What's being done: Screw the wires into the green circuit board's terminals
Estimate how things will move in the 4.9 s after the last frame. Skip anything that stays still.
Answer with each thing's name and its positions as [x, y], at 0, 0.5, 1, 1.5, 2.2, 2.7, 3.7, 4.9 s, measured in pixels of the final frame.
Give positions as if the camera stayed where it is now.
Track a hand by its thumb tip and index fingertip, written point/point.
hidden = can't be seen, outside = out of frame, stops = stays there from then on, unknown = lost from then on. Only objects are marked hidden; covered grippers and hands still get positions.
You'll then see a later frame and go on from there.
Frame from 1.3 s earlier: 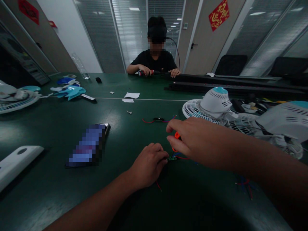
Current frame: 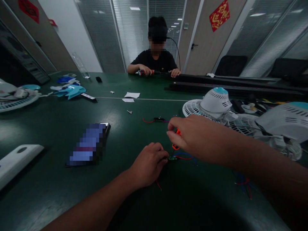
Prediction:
right hand: [170, 131]/[171, 135] [170, 133]/[172, 135] [161, 133]/[169, 133] [168, 131]/[169, 134] [169, 134]/[169, 135] [163, 137]/[167, 134] [168, 135]/[167, 136] [159, 133]/[170, 142]

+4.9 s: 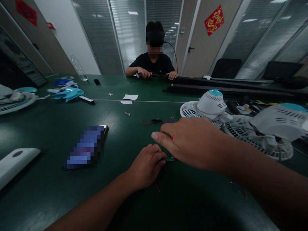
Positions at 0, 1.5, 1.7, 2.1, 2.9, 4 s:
right hand: [156, 135]/[168, 143] [162, 139]/[163, 137] [155, 133]/[166, 140] [165, 136]/[164, 135] [167, 140]/[162, 130] [168, 137]/[162, 134]

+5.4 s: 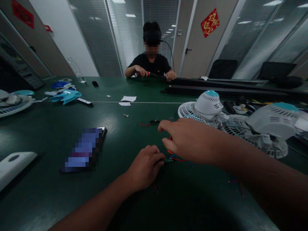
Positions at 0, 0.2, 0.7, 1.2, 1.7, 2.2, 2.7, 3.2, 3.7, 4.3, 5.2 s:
right hand: [166, 138]/[160, 132] [165, 139]/[160, 131] [160, 133]/[168, 138] [167, 138]/[160, 130] [167, 139]/[160, 128] [162, 132]/[168, 135] [168, 134]/[162, 129] [168, 135]/[162, 127] [163, 139]/[162, 129] [168, 138]/[162, 132] [156, 135]/[165, 133]

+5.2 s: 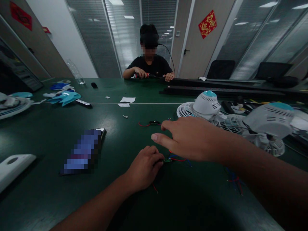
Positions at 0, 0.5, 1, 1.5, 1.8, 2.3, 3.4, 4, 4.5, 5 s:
right hand: [155, 136]/[164, 134] [167, 138]/[160, 131] [167, 139]/[160, 128] [166, 140]/[160, 127] [165, 141]/[159, 129] [161, 135]/[168, 136] [166, 138]/[162, 127] [159, 127]/[166, 128] [169, 135]/[170, 132] [162, 130]/[169, 135]

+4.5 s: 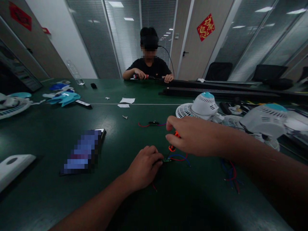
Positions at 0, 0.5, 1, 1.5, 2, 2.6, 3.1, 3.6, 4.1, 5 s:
right hand: [168, 135]/[169, 132] [162, 130]/[168, 135] [166, 134]/[163, 130] [165, 136]/[161, 126] [160, 131]/[166, 132] [166, 136]/[162, 127] [165, 137]/[160, 127] [161, 135]/[165, 129] [168, 134]/[164, 129] [167, 137]/[163, 128]

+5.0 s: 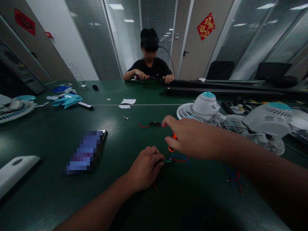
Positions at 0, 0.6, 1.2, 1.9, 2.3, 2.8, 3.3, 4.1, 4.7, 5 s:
right hand: [168, 138]/[163, 129] [163, 132]/[168, 134] [168, 138]/[163, 131] [166, 138]/[162, 129] [166, 137]/[165, 132] [165, 142]/[157, 131] [168, 143]/[159, 131] [163, 139]/[163, 134] [168, 141]/[160, 131] [167, 141]/[159, 130]

